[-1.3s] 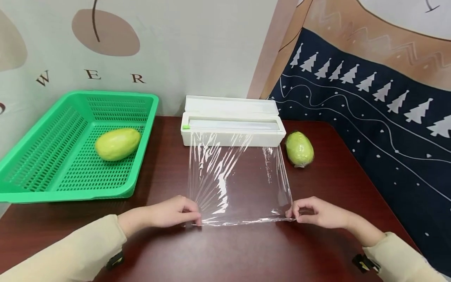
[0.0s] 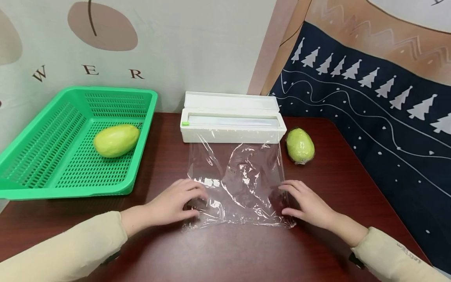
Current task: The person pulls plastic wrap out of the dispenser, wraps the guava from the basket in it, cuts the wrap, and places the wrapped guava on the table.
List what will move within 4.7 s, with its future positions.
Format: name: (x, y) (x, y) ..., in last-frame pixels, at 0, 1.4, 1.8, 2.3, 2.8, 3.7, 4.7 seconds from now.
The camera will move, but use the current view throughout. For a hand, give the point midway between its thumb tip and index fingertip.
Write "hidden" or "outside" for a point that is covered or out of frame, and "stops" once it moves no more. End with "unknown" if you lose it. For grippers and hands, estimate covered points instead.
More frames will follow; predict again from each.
yellow-green oval guava: (116, 140) (116, 140) (116, 140) (116, 140) (109, 144) (97, 129) (154, 106)
left hand: (197, 209) (181, 178) (133, 123) (99, 123) (99, 137) (94, 119) (148, 96)
right hand: (275, 203) (275, 211) stops

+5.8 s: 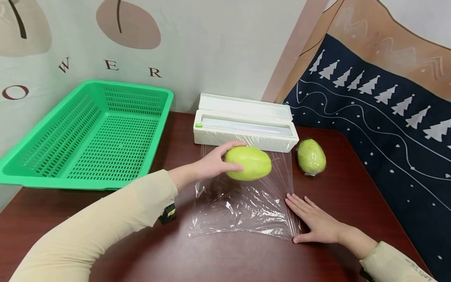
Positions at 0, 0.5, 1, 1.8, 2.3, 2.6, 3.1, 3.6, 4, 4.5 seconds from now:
yellow-green oval guava: (247, 163) (249, 175) (244, 183) (246, 182) (246, 182) (246, 182) (246, 182) (246, 182) (245, 177) (245, 170)
clear plastic wrap sheet: (245, 189) (245, 189) (245, 189) (245, 189) (246, 186) (246, 187) (246, 185) (248, 176) (248, 172) (248, 168)
left hand: (238, 156) (241, 169) (237, 179) (226, 176) (196, 234) (191, 229) (191, 221) (199, 187) (199, 166) (201, 154)
right hand: (283, 220) (283, 220) (283, 218) (296, 210) (288, 234) (291, 233) (295, 229) (301, 196) (295, 178) (289, 164)

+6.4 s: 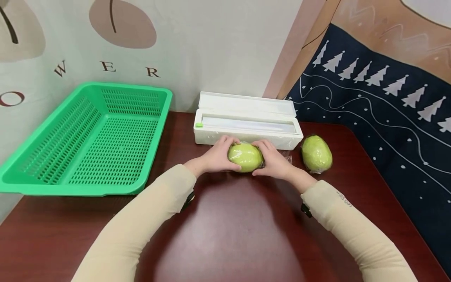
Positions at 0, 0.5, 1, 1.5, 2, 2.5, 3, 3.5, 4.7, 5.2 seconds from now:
yellow-green oval guava: (245, 157) (244, 152) (244, 151) (244, 149) (243, 149) (244, 150) (244, 151) (243, 152) (244, 159) (234, 156)
clear plastic wrap sheet: (246, 156) (245, 153) (244, 152) (245, 151) (244, 151) (245, 151) (245, 152) (247, 152) (243, 158) (227, 160)
left hand: (235, 157) (231, 150) (230, 148) (229, 145) (229, 146) (228, 152) (227, 152) (227, 152) (212, 128) (201, 120)
right hand: (246, 159) (245, 155) (245, 153) (247, 153) (246, 153) (248, 153) (250, 151) (253, 146) (247, 155) (248, 146)

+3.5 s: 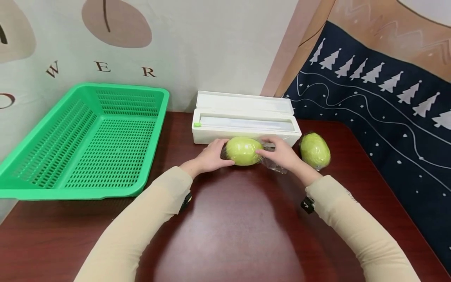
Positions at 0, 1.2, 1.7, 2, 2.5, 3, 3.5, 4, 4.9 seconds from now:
clear plastic wrap sheet: (246, 151) (242, 157) (227, 160) stops
left hand: (226, 151) (211, 128) (199, 120) (192, 122) (195, 121) stops
right hand: (252, 145) (247, 155) (248, 145) (243, 135) (215, 119) (197, 120) (193, 124) (194, 127) (199, 127)

